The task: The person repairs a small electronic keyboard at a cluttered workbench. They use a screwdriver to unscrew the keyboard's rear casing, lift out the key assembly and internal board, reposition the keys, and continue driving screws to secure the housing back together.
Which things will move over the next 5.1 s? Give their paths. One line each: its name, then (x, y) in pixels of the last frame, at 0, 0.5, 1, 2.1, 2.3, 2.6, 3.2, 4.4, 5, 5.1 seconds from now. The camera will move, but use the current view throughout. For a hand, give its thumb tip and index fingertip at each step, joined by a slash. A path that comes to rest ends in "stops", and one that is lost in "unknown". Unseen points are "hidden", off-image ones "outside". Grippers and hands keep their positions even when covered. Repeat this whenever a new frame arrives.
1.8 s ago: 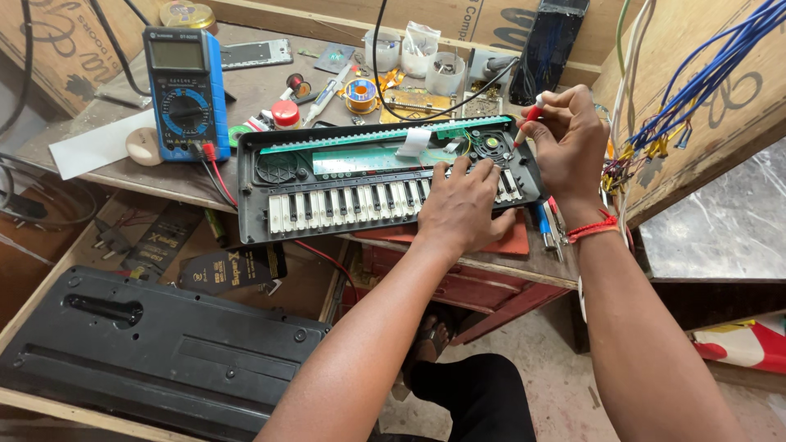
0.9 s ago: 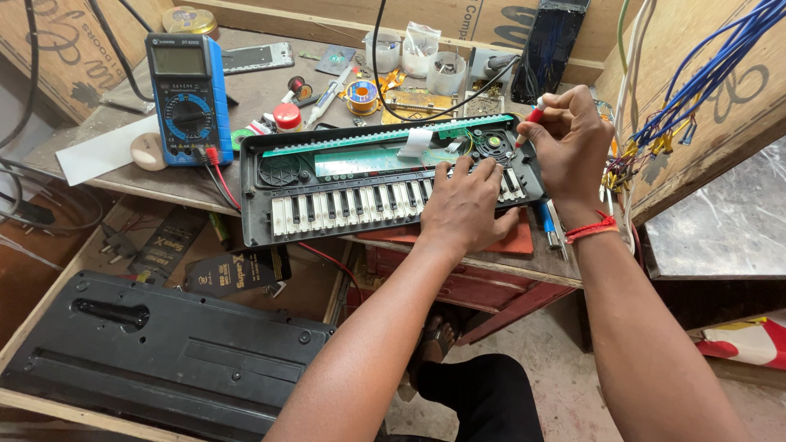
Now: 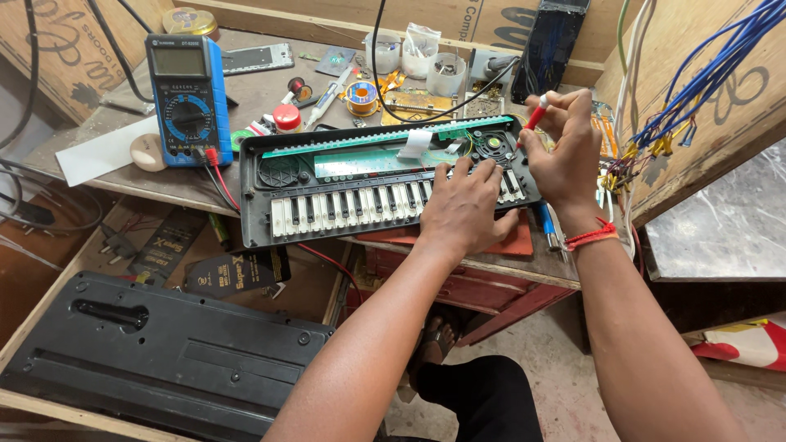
small red-handled screwdriver: (532, 123) (532, 125) (532, 125) (587, 234) (587, 234) (590, 225) (497, 156) (480, 157) (513, 131) (509, 133)
left hand: (514, 218)/(493, 169) (514, 219)/(493, 170) (514, 219)/(493, 172) (513, 213)/(488, 198) (512, 212)/(486, 200) (496, 225)/(470, 195) (491, 225)/(465, 198) stops
right hand: (521, 126)/(552, 103) (514, 125)/(555, 107) (513, 124)/(551, 106) (576, 248)/(574, 236) (574, 248)/(573, 238) (569, 230)/(576, 220) (487, 164)/(481, 154) (473, 163)/(476, 146) (511, 122)/(529, 102) (508, 127)/(529, 112)

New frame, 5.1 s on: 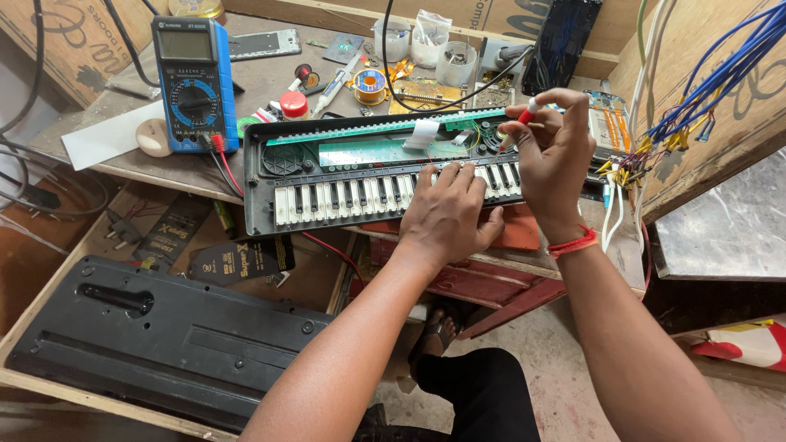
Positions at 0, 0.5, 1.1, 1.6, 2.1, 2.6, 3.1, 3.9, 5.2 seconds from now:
small red-handled screwdriver: (519, 123) (516, 124) (515, 125) (507, 121) (504, 119) (511, 120) (510, 119) (500, 119) (500, 120)
right hand: (518, 117)/(541, 101) (510, 117)/(537, 110) (508, 117)/(535, 109) (503, 120)/(525, 102) (500, 117)/(522, 97) (501, 112)/(529, 98) (508, 117)/(532, 99) (498, 115)/(516, 95) (497, 107)/(518, 104)

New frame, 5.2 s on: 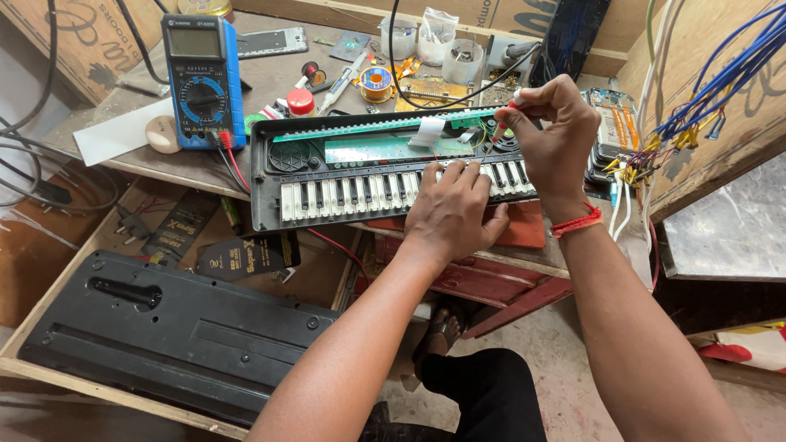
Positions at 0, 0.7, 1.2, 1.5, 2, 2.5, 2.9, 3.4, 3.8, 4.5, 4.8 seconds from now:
small red-handled screwdriver: (506, 118) (503, 119) (501, 118) (510, 118) (510, 118) (503, 117) (511, 118) (510, 119) (509, 117) (526, 121) (528, 121)
right hand: (504, 105)/(524, 102) (505, 109)/(522, 102) (505, 111)/(519, 99) (504, 111)/(528, 96) (504, 110)/(532, 101) (506, 109)/(521, 99) (501, 111)/(532, 103) (505, 117)/(532, 100) (500, 123)/(531, 103) (510, 113)/(546, 113) (524, 111)/(556, 108)

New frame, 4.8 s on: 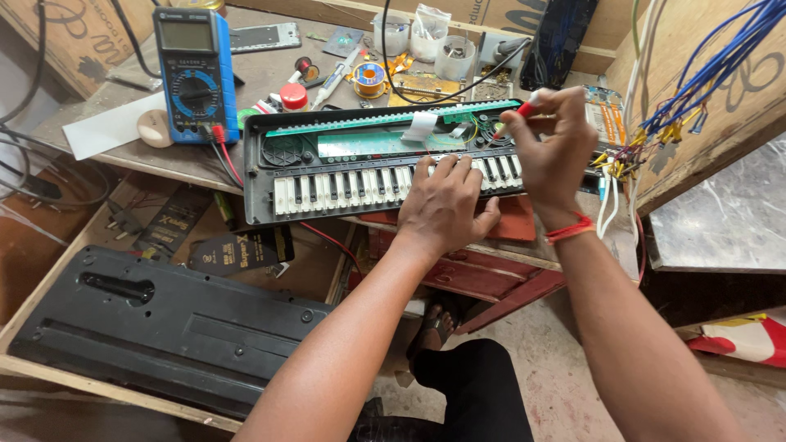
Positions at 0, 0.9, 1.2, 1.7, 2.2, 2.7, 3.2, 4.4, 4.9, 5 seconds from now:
small red-handled screwdriver: (518, 115) (581, 207) (580, 210) (584, 203) (477, 141) (470, 146) (461, 142) (485, 110) stops
left hand: (493, 202)/(471, 182) (459, 209)/(432, 167) (456, 209)/(433, 170) (455, 208)/(433, 174) stops
right hand: (515, 105)/(546, 102) (579, 222)/(579, 209) (572, 224)/(572, 213) (571, 212)/(573, 203) (462, 150)/(464, 143) (457, 152)/(457, 146) (454, 155)/(456, 153) (485, 101)/(508, 86) stops

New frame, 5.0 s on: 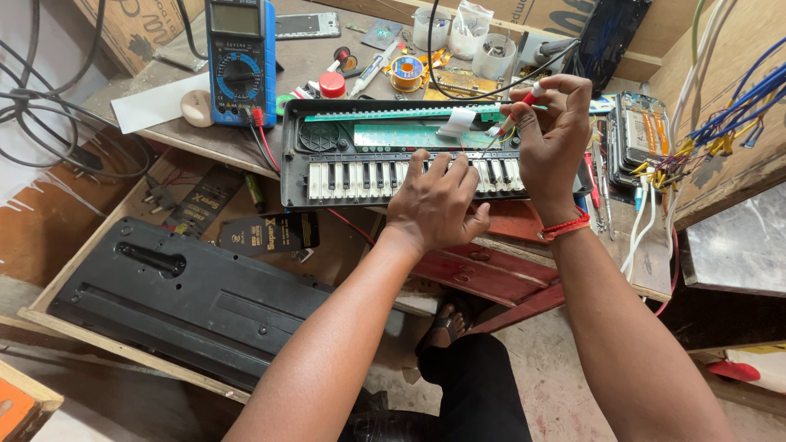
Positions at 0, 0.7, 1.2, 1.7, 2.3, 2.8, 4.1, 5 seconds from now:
small red-handled screwdriver: (519, 109) (519, 110) (508, 113) (507, 113) (505, 110) (507, 115) (511, 116) (503, 117)
right hand: (518, 99)/(542, 88) (515, 102)/(540, 89) (510, 106)/(526, 90) (502, 107)/(524, 91) (508, 100)/(525, 89) (496, 109)/(523, 93) (510, 116)/(536, 102) (497, 112)/(520, 104)

